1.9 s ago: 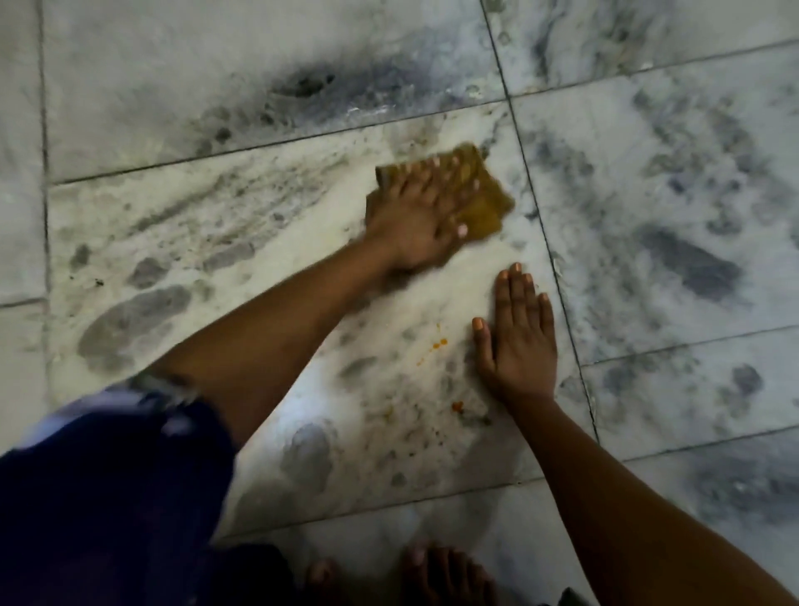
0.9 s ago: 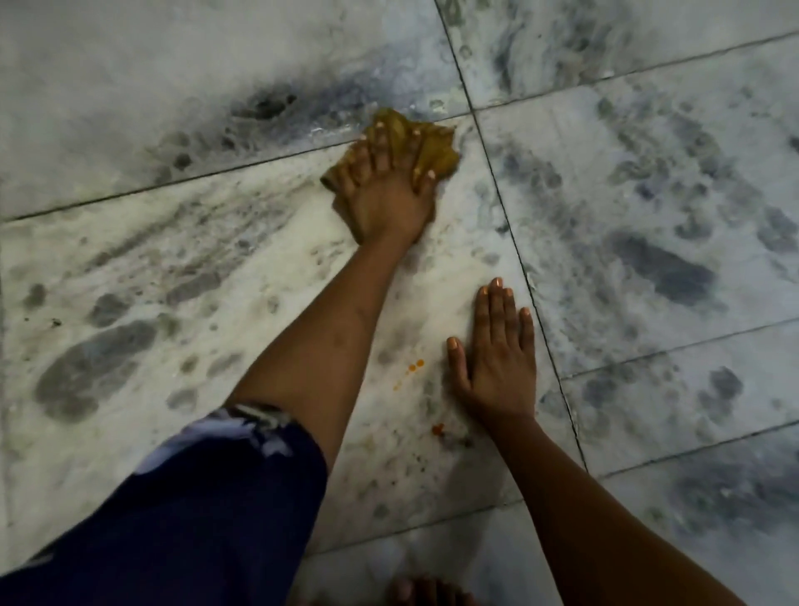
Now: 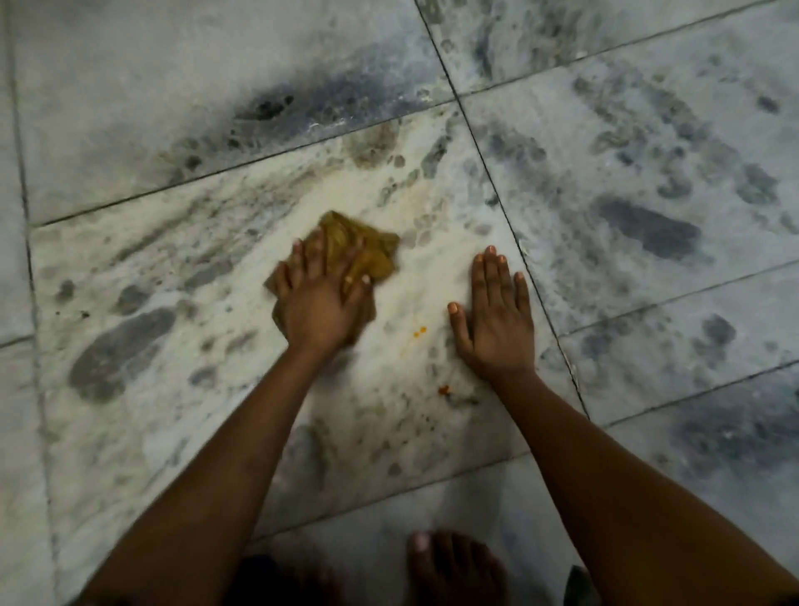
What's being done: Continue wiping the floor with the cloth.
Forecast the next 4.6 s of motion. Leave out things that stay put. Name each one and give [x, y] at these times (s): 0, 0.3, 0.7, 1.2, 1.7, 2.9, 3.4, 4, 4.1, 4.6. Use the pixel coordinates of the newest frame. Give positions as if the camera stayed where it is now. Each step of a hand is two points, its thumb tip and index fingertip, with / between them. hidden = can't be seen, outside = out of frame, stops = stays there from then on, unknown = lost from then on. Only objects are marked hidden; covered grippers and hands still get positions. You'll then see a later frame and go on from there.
mustard-yellow patterned cloth: [337, 269] [394, 278] [348, 252] [370, 250] [408, 264] [386, 295] [306, 311] [336, 315] [365, 290] [360, 326]
left hand: [366, 275]/[354, 241] [431, 285]/[412, 245] [386, 250]/[360, 214] [409, 252]/[390, 215] [441, 282]/[441, 249] [431, 308]/[420, 268] [333, 327]/[324, 280] [364, 338]/[358, 297] [406, 306]/[392, 269] [372, 357]/[390, 314]
right hand: [453, 299]/[480, 256] [479, 321]/[501, 279] [480, 323]/[502, 278] [481, 324]/[503, 279] [482, 324]/[504, 280] [489, 320]/[504, 277] [485, 319]/[504, 277] [484, 318]/[507, 276] [488, 317]/[507, 275] [485, 321]/[502, 279]

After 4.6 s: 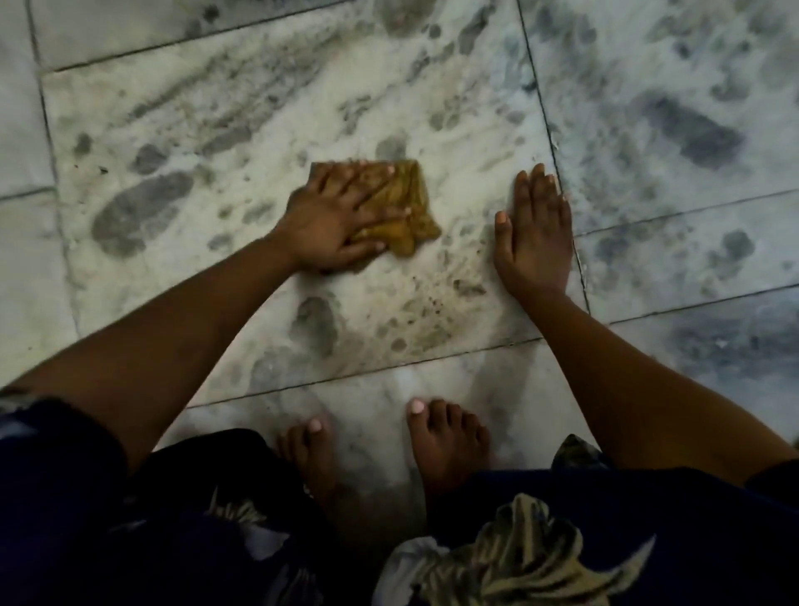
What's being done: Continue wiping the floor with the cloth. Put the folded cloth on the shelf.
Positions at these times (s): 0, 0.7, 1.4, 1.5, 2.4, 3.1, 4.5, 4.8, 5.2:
mustard-yellow patterned cloth: [377, 207] [413, 69] [231, 164] [244, 139] [241, 261] [262, 226] hidden hidden hidden
left hand: [387, 239]/[408, 200] [441, 99]/[434, 57] [251, 178]/[241, 139] [275, 152]/[253, 111] [263, 284]/[245, 248] [240, 196]/[274, 201] unknown
right hand: [503, 212]/[527, 174] [501, 210]/[525, 168] [486, 218]/[523, 172] [482, 219]/[523, 173] [479, 219]/[525, 172] [392, 192]/[416, 137] unknown

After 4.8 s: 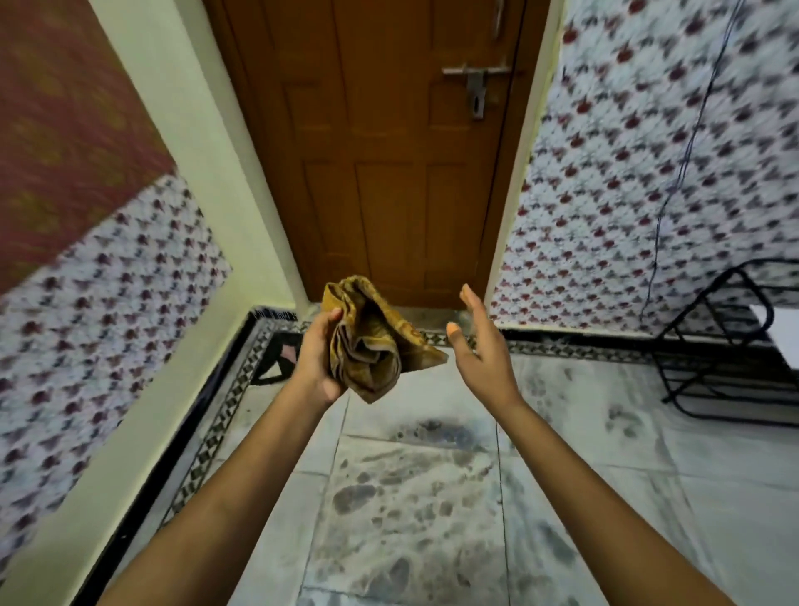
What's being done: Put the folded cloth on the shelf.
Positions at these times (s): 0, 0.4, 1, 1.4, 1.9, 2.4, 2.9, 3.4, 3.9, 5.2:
mustard-yellow patterned cloth: [372, 340] [367, 318] [278, 347] [311, 353] [348, 362] [303, 342] [308, 318] [277, 455] [313, 374] [325, 344]
left hand: [343, 310]/[368, 312] [337, 282]/[369, 281] [230, 320]/[252, 325] [305, 382]/[299, 341] [273, 347]/[275, 338] [188, 202]/[198, 213] [185, 221]/[202, 221] [249, 250]/[277, 246] [304, 240]/[321, 230] [290, 270]/[340, 245]
right hand: [448, 321]/[462, 283] [417, 324]/[427, 283] [336, 281]/[324, 290] [329, 273]/[314, 284] [434, 276]/[420, 279] [416, 331]/[420, 309] [422, 281]/[439, 266] [307, 310]/[315, 271] [308, 277]/[331, 244] [359, 321]/[356, 310]

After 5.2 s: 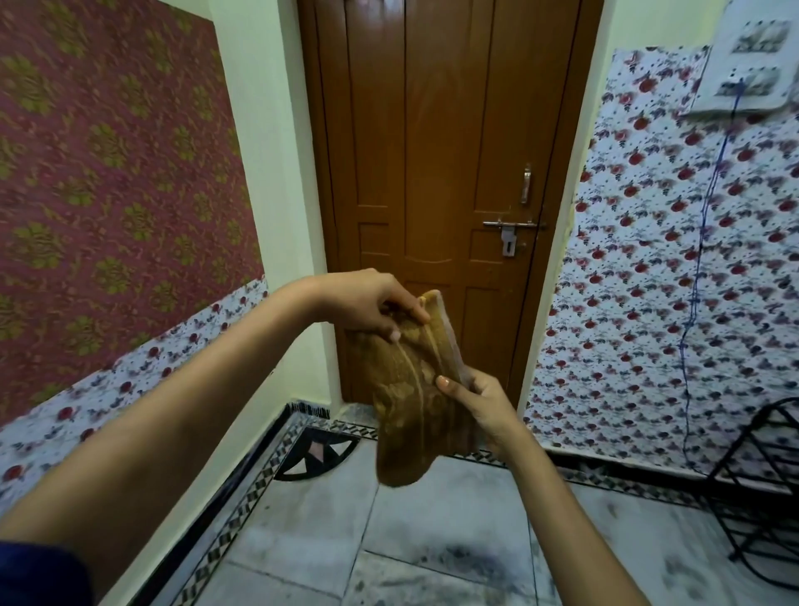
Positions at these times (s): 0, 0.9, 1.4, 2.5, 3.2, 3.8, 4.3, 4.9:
mustard-yellow patterned cloth: [415, 387] [402, 388] [416, 435] [416, 429] [445, 485] [708, 518] outside outside
left hand: [404, 330]/[434, 319] [386, 349]/[402, 297] [380, 419]/[406, 371] [396, 419]/[396, 403] [430, 452]/[427, 445] [686, 480]/[665, 468] outside outside
right hand: [437, 376]/[434, 369] [443, 420]/[428, 413] [441, 413]/[439, 406] [440, 402]/[434, 404] [476, 458]/[463, 465] [738, 491]/[715, 498] outside outside

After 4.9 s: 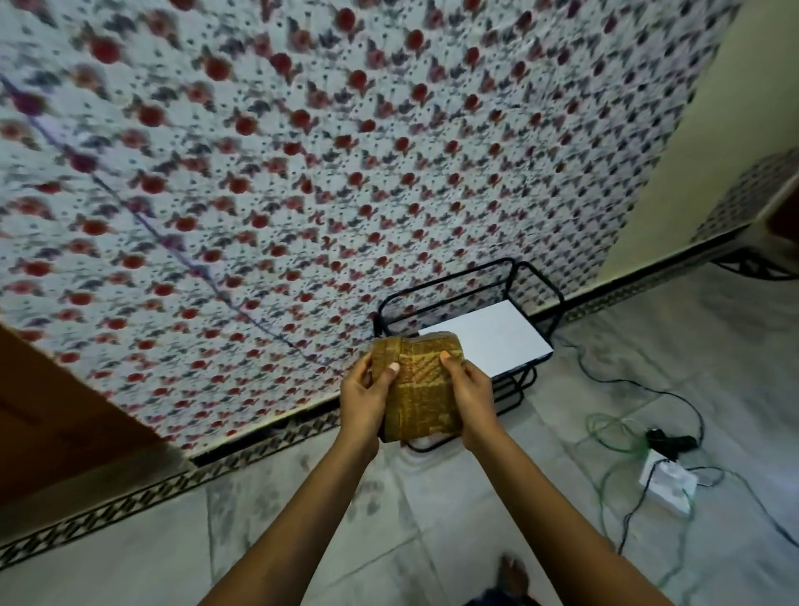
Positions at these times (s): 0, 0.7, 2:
mustard-yellow patterned cloth: [418, 387] [507, 290] [479, 332]
left hand: [397, 359]/[387, 348] [489, 280]/[473, 274] [469, 334]/[456, 332]
right hand: [443, 353]/[437, 360] [517, 271]/[511, 279] [488, 329]/[491, 318]

